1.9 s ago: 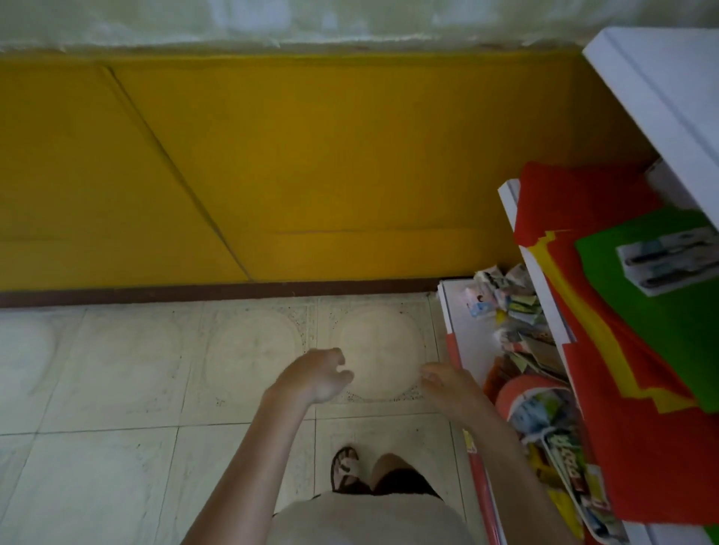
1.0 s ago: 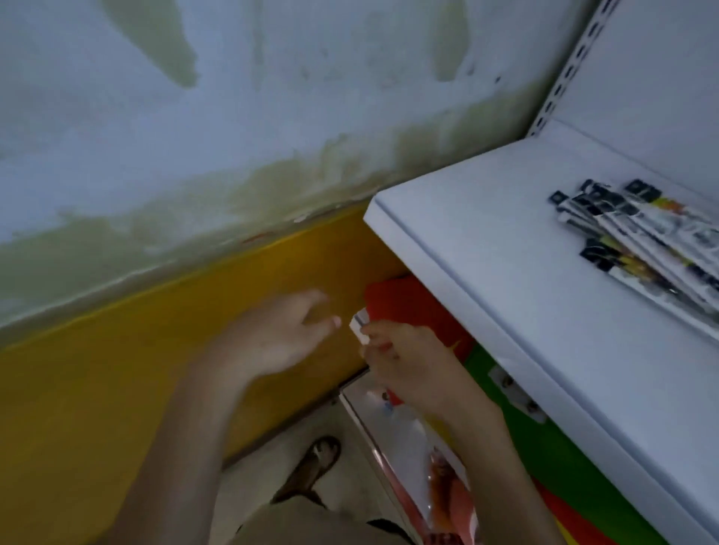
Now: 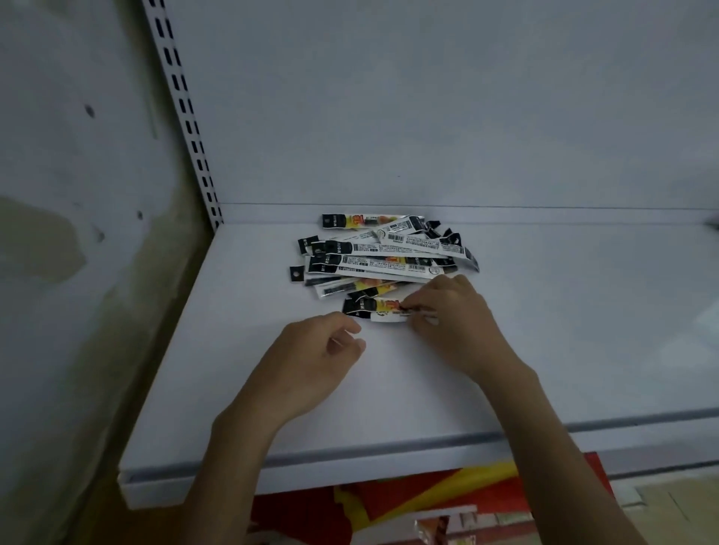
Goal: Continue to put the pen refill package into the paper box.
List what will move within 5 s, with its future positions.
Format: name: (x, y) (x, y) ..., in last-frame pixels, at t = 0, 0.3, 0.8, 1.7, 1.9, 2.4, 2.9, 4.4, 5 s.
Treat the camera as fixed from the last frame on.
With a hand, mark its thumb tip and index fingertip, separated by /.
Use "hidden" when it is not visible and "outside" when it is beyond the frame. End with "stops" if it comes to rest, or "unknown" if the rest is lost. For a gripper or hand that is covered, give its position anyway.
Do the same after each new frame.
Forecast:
bunch of pen refill packages: (382, 308) (371, 312) (377, 317) (356, 329) (347, 336) (326, 349) (381, 309) outside outside
single pen refill package: hidden hidden hidden hidden (391, 336) (391, 336) (493, 288) outside outside
left hand: (363, 333)/(367, 322) (356, 332)/(366, 332) (329, 313)/(331, 297) (359, 327)/(384, 328) (346, 342)/(372, 347) (325, 353)/(345, 338) (381, 314)/(392, 295) outside outside
right hand: (413, 310)/(400, 297) (392, 309)/(382, 300) (380, 295)/(370, 293) (346, 300)/(333, 283) (380, 282)/(392, 235) (391, 302)/(405, 258) (508, 318)/(502, 323) outside outside

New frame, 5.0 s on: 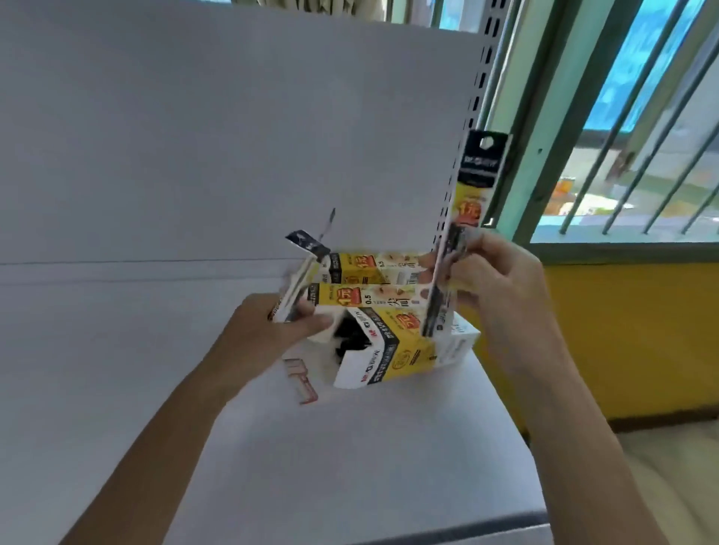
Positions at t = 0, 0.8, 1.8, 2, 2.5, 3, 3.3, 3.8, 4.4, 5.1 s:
bunch of pen refill packages: (298, 283) (241, 271) (605, 67) (574, 128) (602, 189) (447, 267) (425, 299) (392, 283) hidden hidden
single pen refill package: (463, 230) (528, 305) hidden hidden hidden hidden hidden hidden hidden hidden
yellow and white paper box: (399, 344) (382, 356) (391, 410) (400, 392) (409, 387) (405, 378) (406, 376) (409, 376) (426, 369) (377, 354)
left hand: (327, 315)/(316, 327) (291, 271)/(331, 284) (346, 325)/(325, 330) (348, 339)/(350, 336) (442, 445)/(342, 312) (410, 410)/(349, 306) (413, 395)/(357, 299) (405, 366)/(365, 283) (420, 343)/(389, 271) (286, 367)/(307, 334)
right hand: (451, 259)/(433, 248) (403, 319)/(360, 245) (598, 87)/(597, 55) (539, 151)/(565, 79) (514, 266)/(551, 224) (422, 297)/(425, 287) (461, 281)/(382, 275) (379, 302)/(383, 322) (429, 295)/(382, 306) (374, 375)/(372, 304)

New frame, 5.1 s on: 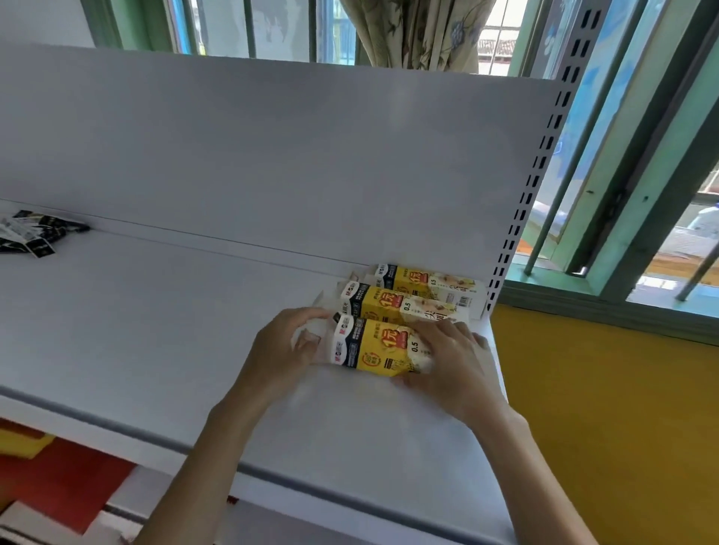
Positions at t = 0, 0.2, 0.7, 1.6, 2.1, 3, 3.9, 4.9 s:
left hand: (318, 337)/(338, 313) (304, 366)/(319, 332) outside unknown
right hand: (389, 369)/(406, 309) (401, 358)/(405, 317) outside outside outside outside outside outside

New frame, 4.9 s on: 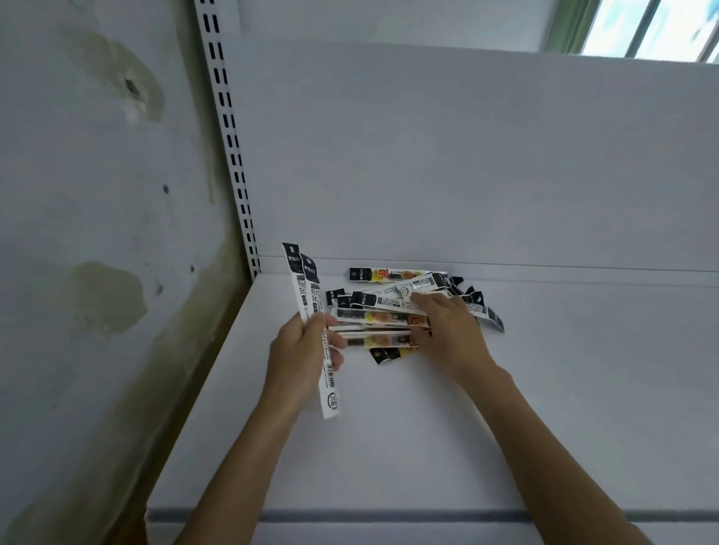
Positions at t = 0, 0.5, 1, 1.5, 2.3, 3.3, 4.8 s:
bunch of pen refill packages: (315, 329) (321, 309) (432, 316) outside outside outside outside
single pen refill package: (399, 305) (378, 322) (544, 314) outside outside outside outside
left hand: (318, 314)/(337, 324) (327, 317)/(342, 320) (433, 334)/(442, 349) outside outside outside outside
right hand: (416, 323)/(411, 297) (408, 317)/(402, 317) (561, 338)/(555, 338) outside outside outside outside

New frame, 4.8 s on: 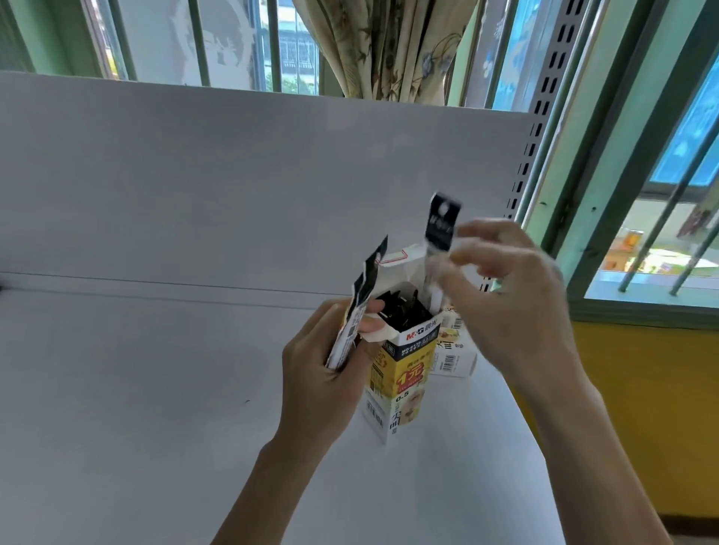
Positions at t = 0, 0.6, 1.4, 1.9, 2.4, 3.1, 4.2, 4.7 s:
yellow and white paper box: (399, 369) (407, 379) (407, 365) (401, 372) (410, 378) (425, 366) (395, 350) (412, 374)
bunch of pen refill packages: (356, 309) (448, 288) (597, 233) (583, 259) (546, 262) (451, 294) hidden hidden
left hand: (373, 325)/(381, 320) (398, 320)/(391, 315) (448, 325)/(422, 276) (433, 310)/(430, 303) (436, 342)/(423, 348) (461, 341)/(447, 331) (405, 316)/(365, 303) (341, 388)/(336, 366)
right hand: (422, 258)/(422, 271) (397, 296)/(401, 333) (607, 211)/(586, 204) (569, 219)/(543, 204) (484, 268)/(460, 288) (441, 298)/(439, 287) (397, 360)/(424, 288) (447, 386)/(463, 346)

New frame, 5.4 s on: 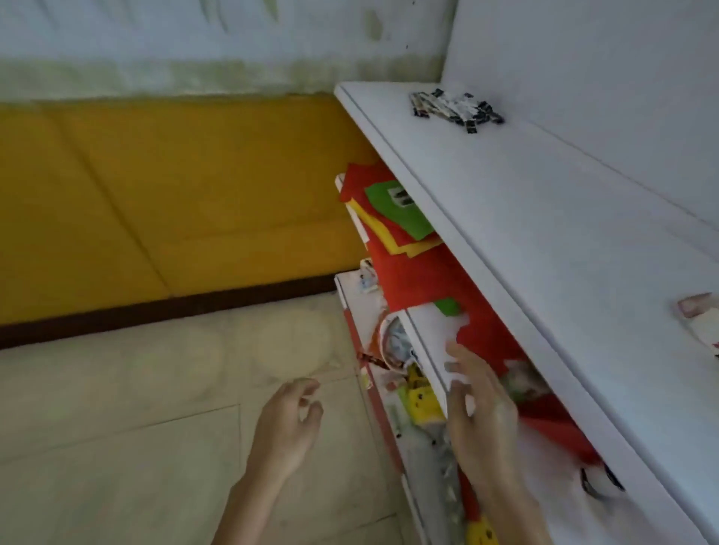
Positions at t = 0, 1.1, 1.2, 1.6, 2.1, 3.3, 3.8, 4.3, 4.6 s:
single pen refill package: hidden hidden hidden hidden hidden (415, 105) (421, 106) (424, 79) (429, 91)
left hand: (314, 398)/(321, 380) (209, 327)/(209, 331) (211, 306)/(210, 310) (242, 238)/(241, 244) (255, 186)/(254, 193) (390, 90)/(402, 87) (402, 73)/(401, 82) (403, 72)/(398, 81) (410, 78)/(413, 82)
right hand: (457, 382)/(444, 341) (277, 312)/(276, 317) (275, 300)/(280, 304) (289, 238)/(291, 244) (294, 194)/(299, 203) (418, 105)/(418, 110) (426, 102)/(434, 93) (426, 72)/(429, 80) (430, 86)/(436, 87)

